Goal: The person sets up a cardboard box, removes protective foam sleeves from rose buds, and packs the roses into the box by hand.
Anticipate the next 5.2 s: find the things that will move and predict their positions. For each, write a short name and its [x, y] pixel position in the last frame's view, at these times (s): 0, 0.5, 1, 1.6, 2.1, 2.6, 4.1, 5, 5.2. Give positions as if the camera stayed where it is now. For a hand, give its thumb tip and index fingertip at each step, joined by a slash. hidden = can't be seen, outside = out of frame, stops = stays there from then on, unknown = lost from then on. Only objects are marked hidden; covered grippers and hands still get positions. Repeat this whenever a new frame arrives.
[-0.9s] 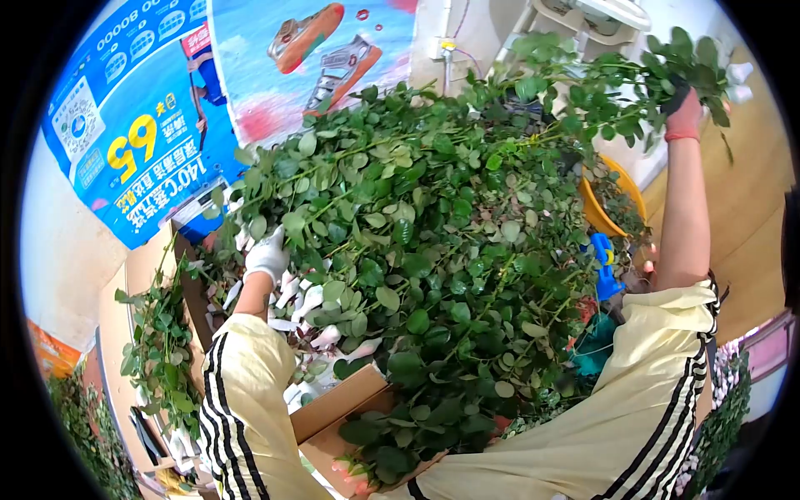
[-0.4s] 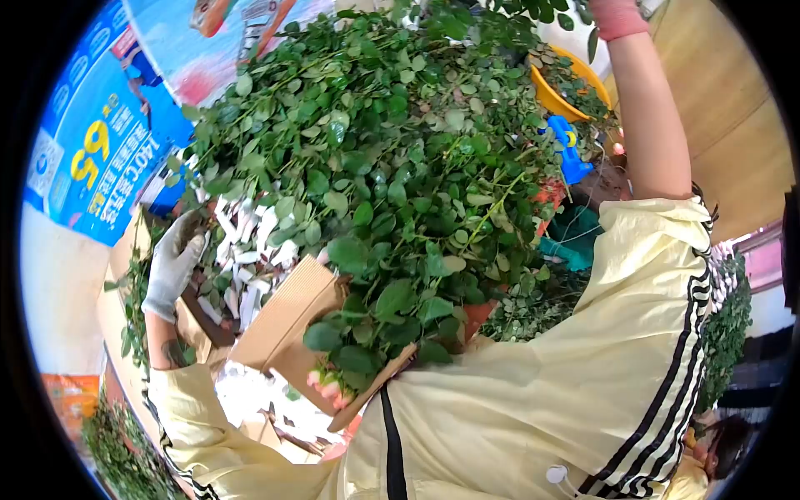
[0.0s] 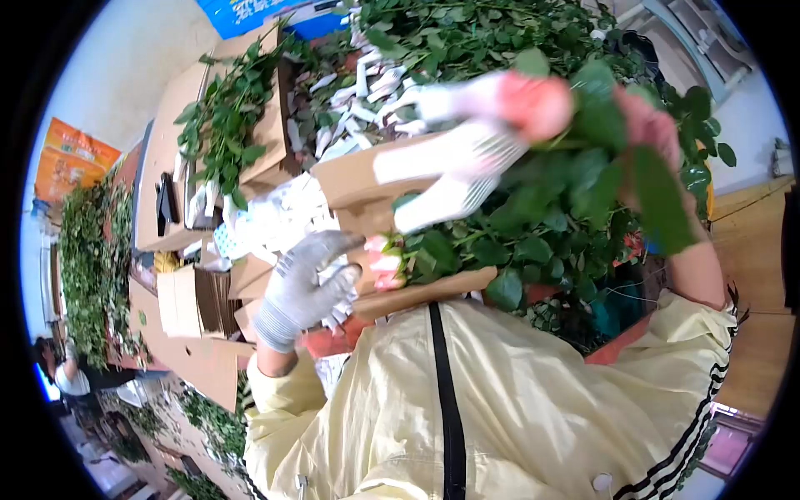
pink rose with bare bloom: [535, 105] [401, 179] [410, 222] [418, 230] [443, 168] [411, 60] [652, 176] hidden [658, 46]
rose with white foam sleeve: [460, 169] [380, 201] [396, 243] [407, 249] [410, 192] [373, 78] [377, 97] [409, 127] [409, 127]
rose with white foam sleeve: [460, 100] [378, 123] [389, 193] [383, 184] [414, 111] hidden hidden hidden hidden
left hand: [356, 272]/[354, 238] [341, 313]/[351, 231] [338, 270]/[372, 212] [369, 286]/[364, 196] [374, 221]/[399, 115] [317, 54]/[353, 37] [364, 79]/[370, 56] [313, 95]/[320, 92] [338, 168]/[333, 146]
right hand: [594, 130]/[586, 88] [510, 153]/[487, 126] [479, 205]/[451, 169] [493, 222]/[460, 182] [508, 183]/[493, 144] [491, 109]/[487, 65] [595, 159]/[640, 143] unknown

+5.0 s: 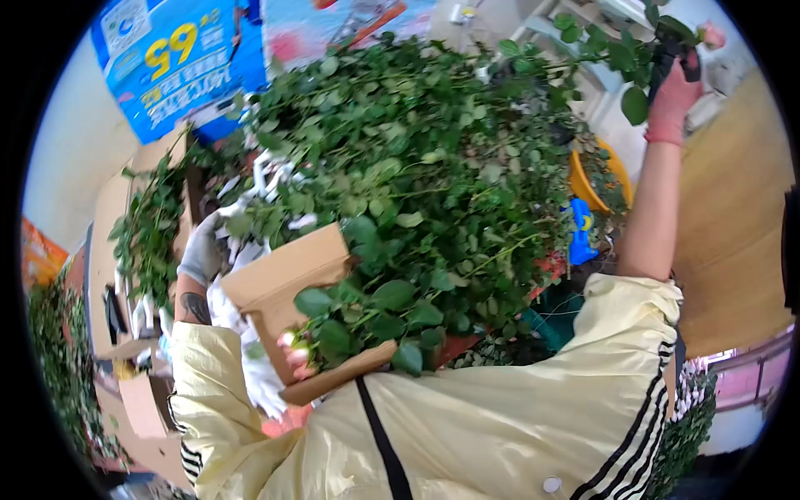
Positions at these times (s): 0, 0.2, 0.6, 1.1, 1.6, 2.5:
pink rose with bare bloom: [710, 35] [375, 133] [274, 325] [278, 328] [270, 328] [250, 328]
left hand: [212, 210]/[219, 205] [233, 282]/[228, 262] [322, 373]/[297, 340] [322, 377]/[298, 342] [312, 359]/[284, 323] [264, 332]/[232, 293]
right hand: [669, 51]/[674, 44] [499, 122]/[477, 95] [333, 308]/[308, 304] [328, 310]/[299, 306] [306, 271]/[284, 253] [257, 171]/[248, 157]

